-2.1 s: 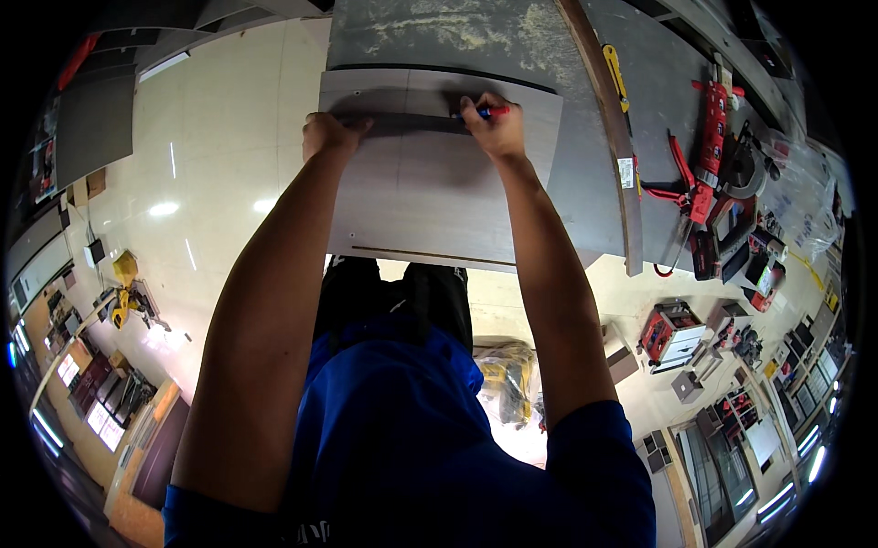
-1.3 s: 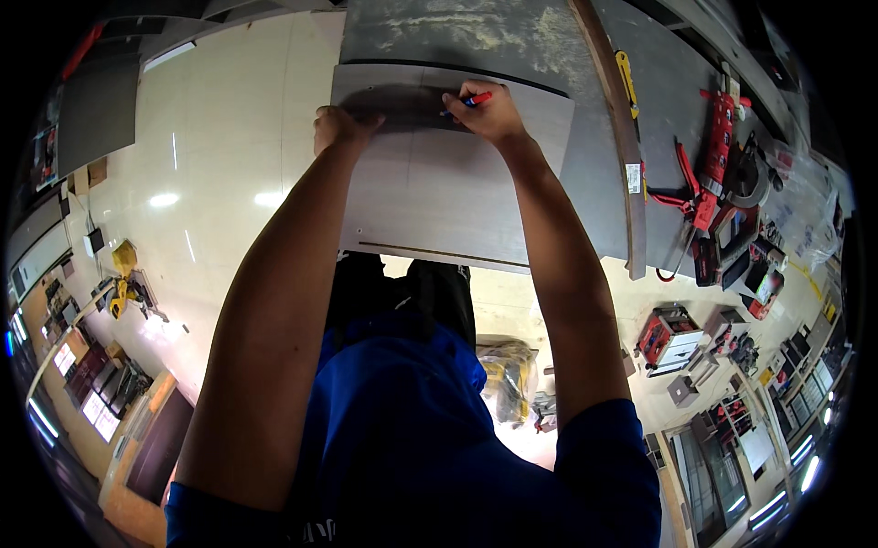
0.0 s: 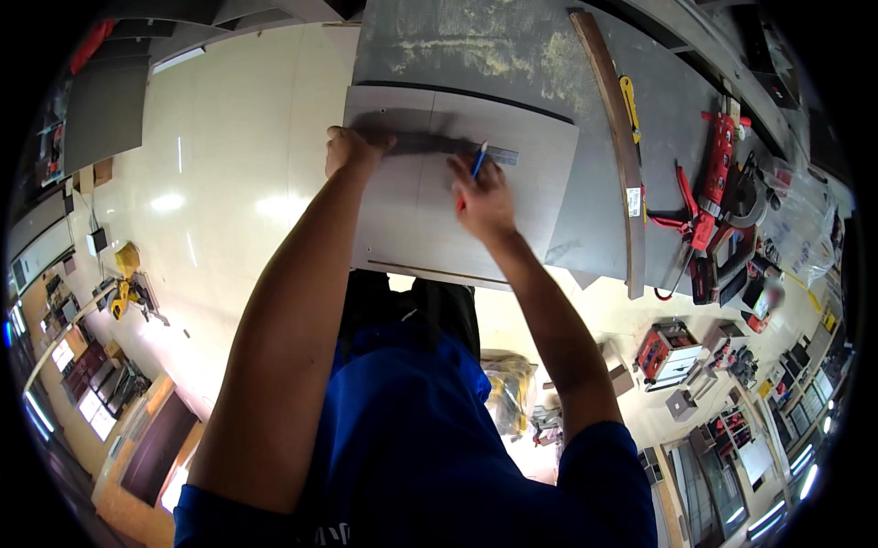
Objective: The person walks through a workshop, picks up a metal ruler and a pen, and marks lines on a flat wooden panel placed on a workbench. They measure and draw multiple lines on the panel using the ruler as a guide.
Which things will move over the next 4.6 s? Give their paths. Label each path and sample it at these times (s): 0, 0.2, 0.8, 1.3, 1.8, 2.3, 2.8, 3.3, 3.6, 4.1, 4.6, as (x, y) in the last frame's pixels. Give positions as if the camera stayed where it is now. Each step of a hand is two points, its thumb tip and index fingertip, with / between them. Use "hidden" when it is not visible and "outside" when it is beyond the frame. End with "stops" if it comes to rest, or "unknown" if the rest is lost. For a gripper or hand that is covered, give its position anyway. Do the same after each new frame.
red and blue pencil: (473, 174) (458, 176) (451, 167) (450, 162) (471, 146) (467, 134) (476, 139) (482, 146) (462, 148) (465, 160) (506, 179)
left hand: (394, 140)/(337, 138) (395, 141)/(339, 139) (397, 143)/(349, 142) (413, 188)/(409, 144) (418, 188)/(428, 144) (419, 198)/(428, 147) stops
right hand: (463, 182)/(455, 159) (447, 193)/(442, 162) (447, 193)/(443, 160) (445, 185)/(445, 177) (451, 156)/(452, 143) (453, 130)/(461, 134) (464, 139)/(474, 138) (467, 145)/(476, 143) (452, 146)/(462, 142) (460, 154)/(467, 149) (493, 176)/(501, 161)

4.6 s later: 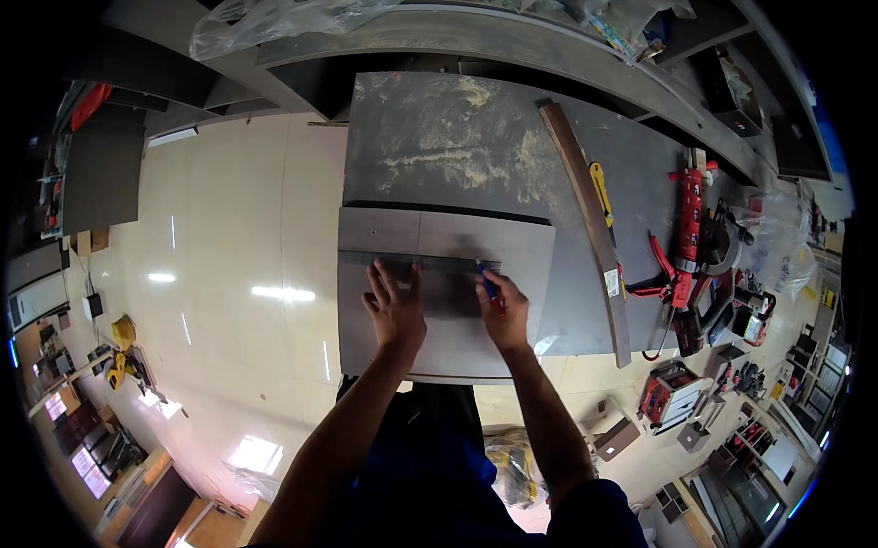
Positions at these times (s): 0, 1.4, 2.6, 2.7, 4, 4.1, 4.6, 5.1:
steel ruler: (420, 262) (424, 265) (421, 263) (422, 264) (406, 292) (408, 293) (414, 290) (409, 299)
red and blue pencil: (490, 286) (363, 251) (348, 241) (348, 240) (476, 287) (475, 289) (519, 285) (501, 302)
left hand: (408, 311)/(413, 265) (427, 314)/(406, 281) (429, 309)/(415, 272) (430, 308)/(417, 271) (331, 293)/(326, 285) (330, 294)/(326, 290) (353, 279)/(353, 286) (334, 286)/(336, 293)
right hand: (478, 284)/(484, 270) (356, 254)/(363, 250) (344, 246)/(354, 247) (343, 246)/(353, 248) (471, 309)/(469, 304) (470, 312)/(468, 307) (502, 287)/(503, 284) (478, 306)/(485, 299)

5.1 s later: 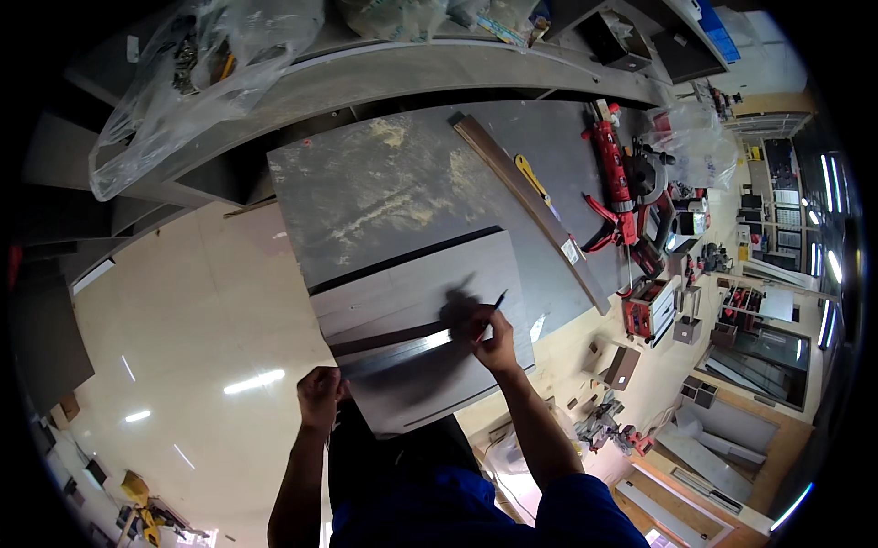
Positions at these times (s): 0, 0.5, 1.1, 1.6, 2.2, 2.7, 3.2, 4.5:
steel ruler: (407, 351) (414, 329) (427, 329) (431, 327) stops
red and blue pencil: (488, 316) (460, 358) (460, 384) (462, 381) (464, 383) (464, 381) (487, 352) (460, 270)
left hand: (333, 370)/(337, 376) (375, 271)/(366, 270) (411, 275)/(406, 263) (419, 265)/(414, 256) (421, 265)/(417, 254) (419, 265)/(414, 256) (419, 266)/(413, 259) (419, 268)/(410, 263)
right hand: (470, 328)/(475, 320) (447, 375)/(448, 366) (455, 403)/(444, 382) (454, 396)/(447, 382) (456, 397)/(449, 381) (456, 397)/(449, 381) (471, 372)/(468, 357) (436, 263)/(438, 264)

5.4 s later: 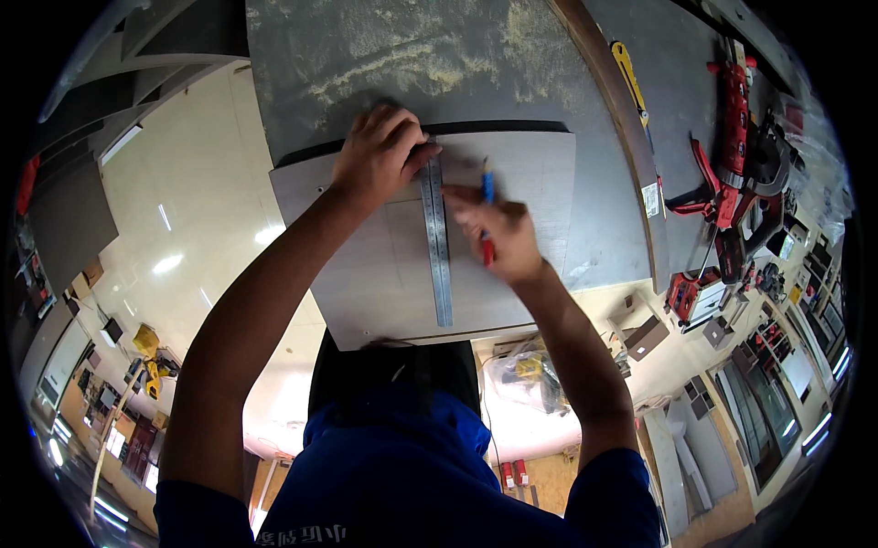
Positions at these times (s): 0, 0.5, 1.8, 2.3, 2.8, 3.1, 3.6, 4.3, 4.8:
steel ruler: (438, 236) (437, 234) (436, 236) (436, 236) (435, 234) (435, 234) (437, 236) (426, 222) (398, 204)
red and blue pencil: (487, 212) (455, 240) (477, 215) (478, 154) (477, 253) (473, 156) (474, 198) (465, 286) (499, 249)
left hand: (435, 149)/(421, 138) (434, 182)/(430, 140) (431, 192)/(429, 139) (429, 194)/(428, 139) (431, 195)/(428, 139) (430, 194)/(427, 139) (431, 192)/(427, 139) (418, 190)/(414, 136) (325, 189)/(304, 162)
right hand: (459, 215)/(452, 201) (451, 244)/(445, 234) (461, 201)/(473, 206) (456, 140)/(464, 150) (465, 240)/(471, 245) (456, 141)/(465, 152) (462, 184)/(469, 190) (437, 287)/(445, 267) (463, 245)/(473, 222)

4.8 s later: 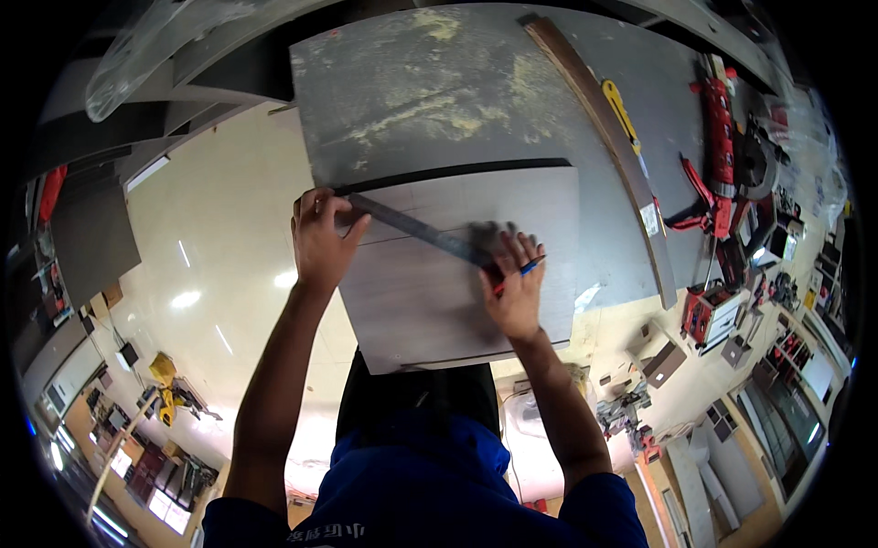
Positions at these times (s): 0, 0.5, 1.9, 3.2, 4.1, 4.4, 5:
steel ruler: (429, 236) (423, 220) stops
red and blue pencil: (519, 274) (520, 232) (538, 218) stops
left hand: (364, 222)/(347, 197) (332, 241)/(327, 233) (336, 239)/(333, 239) (330, 238)/(326, 237) (333, 240)/(331, 240) stops
right hand: (487, 273)/(495, 251) (496, 237)/(491, 232) (504, 224)/(503, 214) stops

